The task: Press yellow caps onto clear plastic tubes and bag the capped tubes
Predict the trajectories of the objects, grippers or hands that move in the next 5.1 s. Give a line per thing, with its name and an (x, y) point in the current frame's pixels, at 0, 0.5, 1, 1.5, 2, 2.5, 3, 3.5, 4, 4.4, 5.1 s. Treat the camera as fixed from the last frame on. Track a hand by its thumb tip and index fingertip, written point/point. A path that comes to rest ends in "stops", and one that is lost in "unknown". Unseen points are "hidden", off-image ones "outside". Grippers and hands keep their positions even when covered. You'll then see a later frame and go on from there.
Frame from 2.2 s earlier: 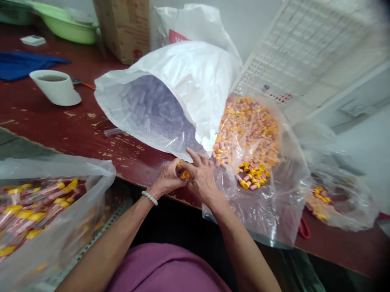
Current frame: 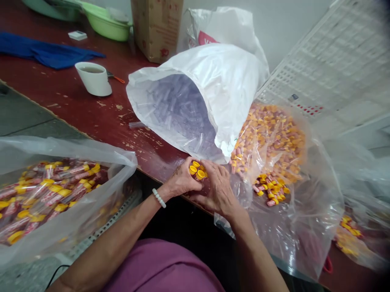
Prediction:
bunch of clear tubes with yellow caps: (197, 171) (201, 184) (206, 179) (205, 177) (200, 178) (204, 181) (207, 186) (184, 185) hidden hidden hidden
left hand: (200, 185)/(201, 164) (207, 201)/(206, 176) (209, 194)/(210, 173) (211, 192)/(212, 173) (209, 190)/(210, 172) (213, 194)/(213, 171) (213, 200)/(213, 168) (195, 193)/(189, 169) unknown
right hand: (190, 197)/(198, 163) (198, 195)/(197, 176) (200, 192)/(204, 170) (202, 189)/(209, 170) (197, 194)/(202, 170) (198, 195)/(202, 173) (202, 197)/(206, 173) (182, 199)/(193, 163) (189, 201)/(191, 178) (187, 196)/(184, 181) (190, 144)/(185, 145)

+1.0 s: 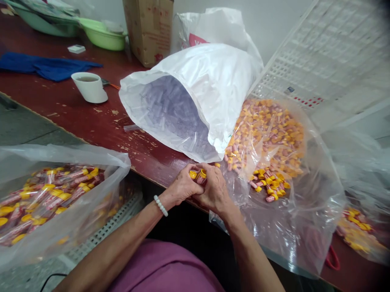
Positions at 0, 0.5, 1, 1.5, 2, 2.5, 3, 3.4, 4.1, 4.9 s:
bunch of clear tubes with yellow caps: (198, 176) (197, 174) (192, 176) (195, 178) (198, 183) (174, 182) hidden hidden hidden hidden
left hand: (201, 191)/(203, 171) (204, 189)/(205, 171) (200, 187)/(202, 169) (204, 190)/(205, 168) (203, 196)/(205, 165) (184, 190)/(180, 167) unknown
right hand: (193, 189)/(196, 167) (194, 187)/(199, 167) (189, 191)/(193, 167) (191, 192)/(194, 170) (194, 194)/(196, 170) (174, 196)/(181, 160) (181, 198)/(182, 175) (179, 194)/(175, 178) (184, 143)/(180, 144) (187, 160)/(189, 150)

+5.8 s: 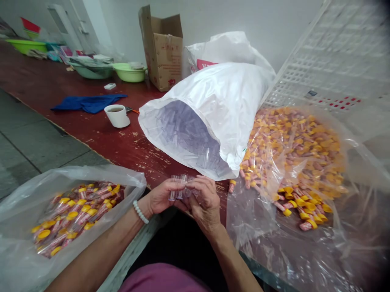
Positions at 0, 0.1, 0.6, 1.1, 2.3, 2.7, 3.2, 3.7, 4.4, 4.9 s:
bunch of clear plastic tubes: (182, 188) (180, 192) (164, 178) (179, 176) (193, 195) (212, 212) (212, 218) (205, 205) (222, 218) (222, 224)
yellow cap with pink insert: hidden hidden hidden hidden hidden (253, 208) (221, 218) (212, 201) hidden hidden
left hand: (187, 187)/(190, 187) (185, 188)/(191, 187) (169, 181)/(177, 168) (186, 186)/(182, 167) (206, 206)/(203, 189) (222, 227)/(225, 209) (224, 237)/(227, 225) (216, 217)/(215, 205) (227, 231)/(227, 219) (227, 246)/(230, 229)
right hand: (195, 193)/(187, 187) (196, 200)/(182, 191) (190, 158)/(186, 156) (183, 181)/(182, 168) (304, 220)/(310, 215) (250, 210)/(257, 204) (212, 239)/(220, 206) (292, 207)/(290, 204) (244, 239)/(240, 214) (213, 244)/(228, 217)

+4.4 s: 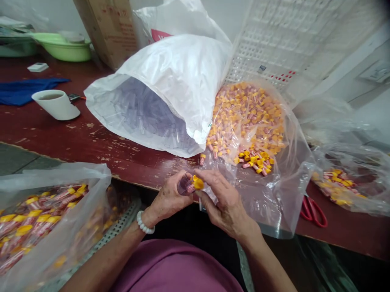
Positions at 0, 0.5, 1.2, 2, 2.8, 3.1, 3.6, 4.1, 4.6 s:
bunch of clear plastic tubes: (189, 185) (189, 189) (188, 191) (186, 183) (196, 193) (192, 184) (193, 187) (196, 193) (192, 192)
left hand: (193, 193)/(193, 185) (194, 205)/(196, 192) (191, 204)/(191, 196) (189, 193)/(191, 183) (193, 202)/(197, 195) (192, 195)/(193, 188) (192, 198)/(193, 191) (192, 202)/(197, 196) (194, 210)/(198, 199)
right hand: (201, 193)/(195, 173) (183, 206)/(192, 182) (183, 207)/(187, 184) (247, 164)/(244, 165) (209, 192)/(194, 188) (229, 175)/(220, 169) (240, 170)/(238, 164) (214, 174)/(211, 162) (217, 161)/(212, 149)

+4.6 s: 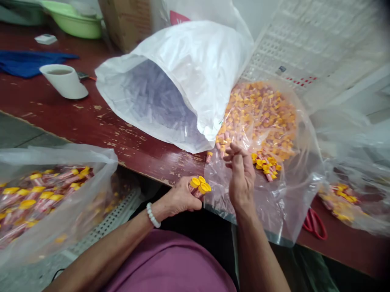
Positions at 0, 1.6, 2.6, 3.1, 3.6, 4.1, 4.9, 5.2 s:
bunch of clear plastic tubes: hidden hidden hidden hidden hidden hidden (151, 119) (148, 107)
left hand: (200, 206)/(204, 196) (19, 132)/(19, 120) (142, 114)/(143, 113) (145, 113)/(148, 110) (142, 116)/(154, 115) (143, 114)/(151, 115) (160, 124)/(160, 120) (162, 111)/(157, 105)
right hand: (232, 160)/(226, 147) (168, 205)/(159, 189) (193, 207)/(188, 194) unknown

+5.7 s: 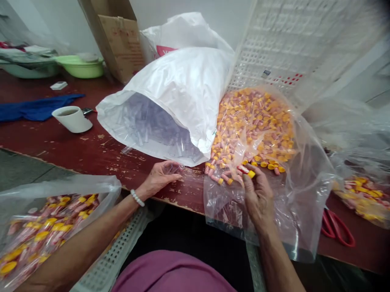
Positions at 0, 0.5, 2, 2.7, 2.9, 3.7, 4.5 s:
bunch of clear plastic tubes: (173, 170) (173, 175) (196, 205) (200, 205) (200, 206) (201, 207) (198, 198)
yellow cap with pink insert: (247, 172) (193, 188) (203, 195) (205, 195) (207, 198) hidden (204, 194)
left hand: (183, 176)/(181, 167) (182, 171)/(180, 161) (205, 204)/(207, 198) (210, 207)/(207, 199) (211, 211)/(208, 200) (216, 219)/(211, 212) (210, 205)/(205, 197)
right hand: (243, 176)/(244, 165) (194, 192)/(190, 182) (190, 225)/(201, 183) (250, 185)/(249, 175) (251, 182)/(249, 177) (195, 225)/(203, 191) (246, 180)/(247, 178)

